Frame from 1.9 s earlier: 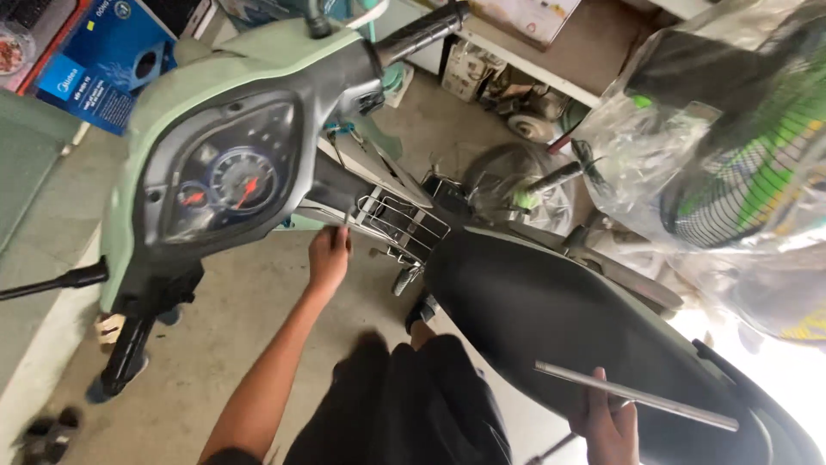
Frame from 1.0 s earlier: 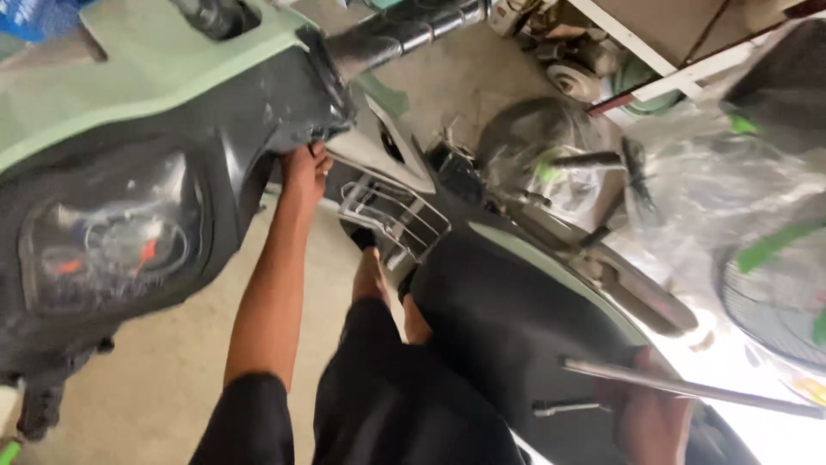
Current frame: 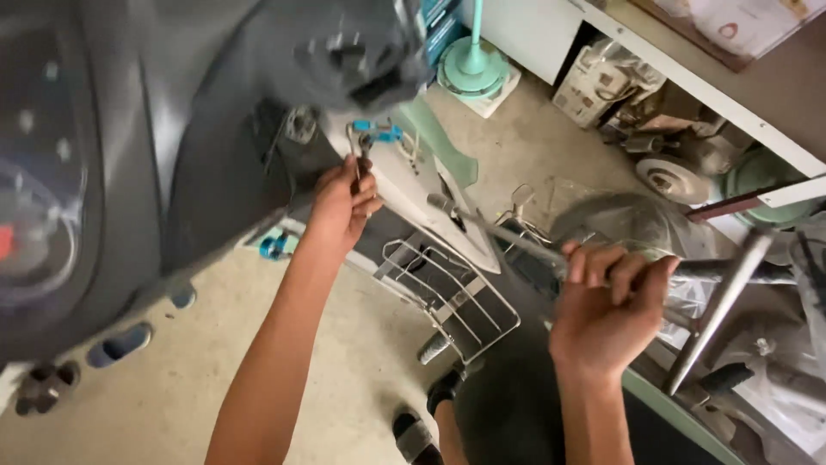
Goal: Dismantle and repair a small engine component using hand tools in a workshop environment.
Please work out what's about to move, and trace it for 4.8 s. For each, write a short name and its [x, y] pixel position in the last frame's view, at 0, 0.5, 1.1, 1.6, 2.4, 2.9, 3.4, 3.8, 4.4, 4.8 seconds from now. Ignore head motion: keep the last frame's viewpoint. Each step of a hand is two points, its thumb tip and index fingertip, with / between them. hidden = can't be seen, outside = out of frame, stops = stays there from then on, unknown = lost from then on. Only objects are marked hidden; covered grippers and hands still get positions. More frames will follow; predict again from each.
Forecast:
large T-handle socket wrench: [596, 274] [588, 284] [580, 281] [567, 286] [548, 287] [541, 288] [544, 291] [530, 281] hidden outside
small metal spanner: [355, 155] [378, 151] [362, 149] [272, 318] [256, 280] [271, 282] [295, 278] [242, 348] hidden outside
left hand: [350, 154]/[366, 169] [378, 143]/[376, 143] [363, 148]/[370, 153] [282, 316]/[286, 315] [259, 276]/[262, 291] [269, 277]/[286, 293] [285, 273]/[309, 275] [240, 350]/[273, 356] unknown
right hand: [681, 265]/[624, 300] [668, 268]/[627, 308] [652, 264]/[618, 299] [641, 263]/[605, 306] [626, 264]/[595, 312] [628, 269]/[599, 308] [627, 264]/[600, 308] [639, 262]/[599, 307] unknown

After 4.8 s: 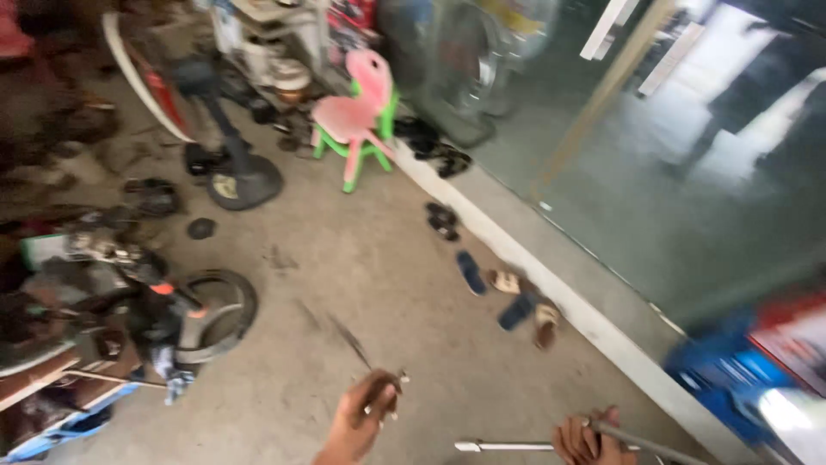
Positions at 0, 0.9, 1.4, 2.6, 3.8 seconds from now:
large T-handle socket wrench: [568, 447] [444, 162] [369, 91] outside outside
small metal spanner: [387, 390] [300, 170] [256, 70] outside outside
left hand: [392, 388]/[394, 385] [301, 165]/[305, 167] [263, 71]/[265, 73] outside outside
right hand: [616, 409]/[596, 447] [450, 160]/[456, 177] [364, 93]/[371, 104] outside outside

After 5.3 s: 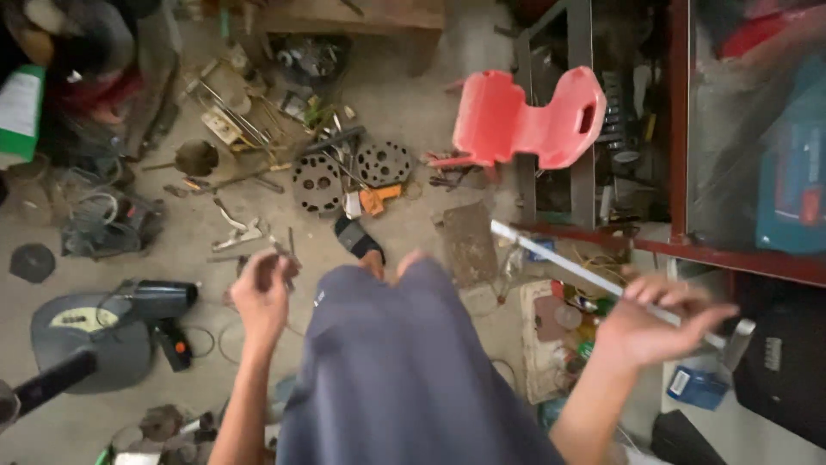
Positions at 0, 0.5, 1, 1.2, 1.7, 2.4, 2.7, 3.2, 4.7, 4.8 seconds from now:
large T-handle socket wrench: [632, 294] [661, 35] outside outside outside outside outside outside [331, 50] [330, 49]
small metal spanner: [274, 262] [274, 81] [250, 66] [257, 51] [315, 99] [306, 48] [334, 44] [344, 23] [302, 194] [320, 173]
left hand: [285, 260]/[284, 254] [278, 78]/[271, 65] [250, 67]/[245, 66] [260, 60]/[249, 53] [313, 93]/[303, 88] [305, 43]/[298, 42] [332, 46]/[329, 44] [347, 26]/[341, 26] [304, 189]/[299, 192] [322, 173]/[318, 175]
right hand: [730, 318]/[664, 311] outside/[701, 20] outside outside outside outside outside outside [324, 59]/[330, 53] [323, 57]/[327, 53]

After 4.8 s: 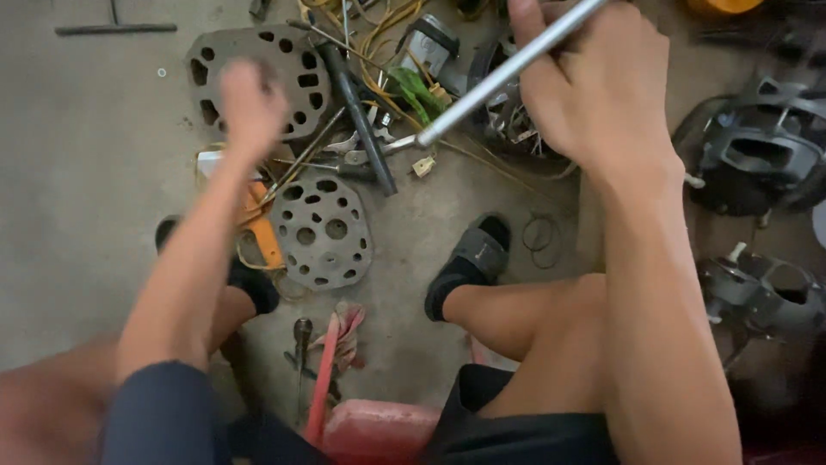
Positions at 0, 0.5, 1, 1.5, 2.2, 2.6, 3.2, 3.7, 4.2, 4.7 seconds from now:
large T-handle socket wrench: [549, 45] [605, 53] [645, 44] [673, 26] [814, 91] outside outside outside outside outside
small metal spanner: [265, 80] [391, 149] [393, 147] hidden hidden hidden hidden hidden hidden hidden
small grey metal engine part: [761, 297] [761, 297] [761, 297] [761, 297] [761, 297] [761, 297] [761, 297] [761, 297] [806, 308] outside
left hand: [271, 87]/[263, 77] [371, 210]/[372, 188] [331, 94]/[331, 73] [338, 155]/[339, 135] [640, 215]/[683, 179] [726, 125]/[757, 70] [811, 191]/outside [625, 176]/[636, 159] outside outside
right hand: [519, 4]/[530, 39] [543, 1]/[563, 62] [587, 9]/[598, 77] outside/[629, 62] outside/[811, 116] [793, 111]/outside outside outside outside outside

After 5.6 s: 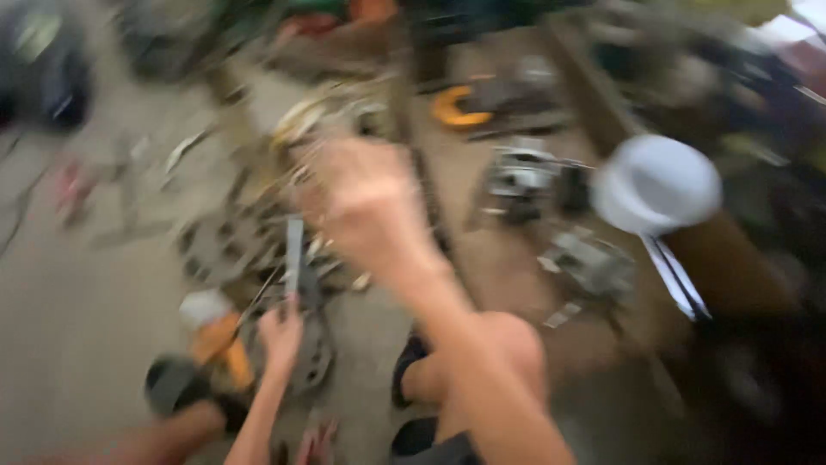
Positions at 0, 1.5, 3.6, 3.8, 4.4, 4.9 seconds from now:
large T-handle socket wrench: [293, 271] [204, 318] [208, 307] [208, 307] [208, 307] hidden
dark-handled screwdriver: hidden hidden [209, 124] [384, 132] outside outside
left hand: [293, 297]/[293, 324] [228, 322]/[216, 324] unknown
right hand: [308, 199]/[312, 157] [303, 148]/[310, 138] [253, 177]/[264, 140] [413, 201]/[418, 167] outside outside

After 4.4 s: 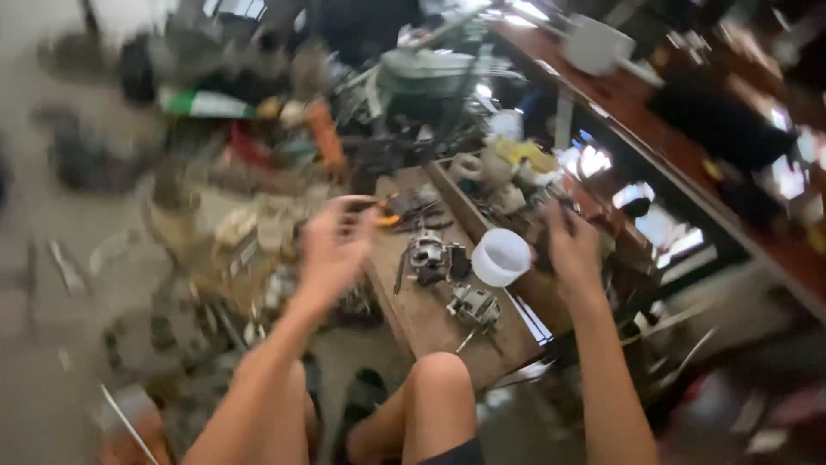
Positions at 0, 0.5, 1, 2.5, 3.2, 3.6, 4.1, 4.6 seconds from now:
dark-handled screwdriver: [558, 207] [555, 192] [549, 219] [574, 316] [560, 273] [530, 251] [525, 242] [532, 248]
left hand: [376, 216]/[369, 203] [401, 238]/[402, 239] [429, 228]/[429, 229] [452, 396]/[500, 379] [480, 384]/[507, 378] [487, 304]/[504, 272] [644, 168]/[668, 146] [621, 147]/[651, 134]
right hand: [550, 203]/[534, 212] [548, 210]/[542, 217] [543, 238]/[534, 248] [564, 329]/[556, 341] [554, 284]/[550, 301] [522, 266]/[518, 269] [523, 252]/[526, 257] [528, 260]/[531, 264]

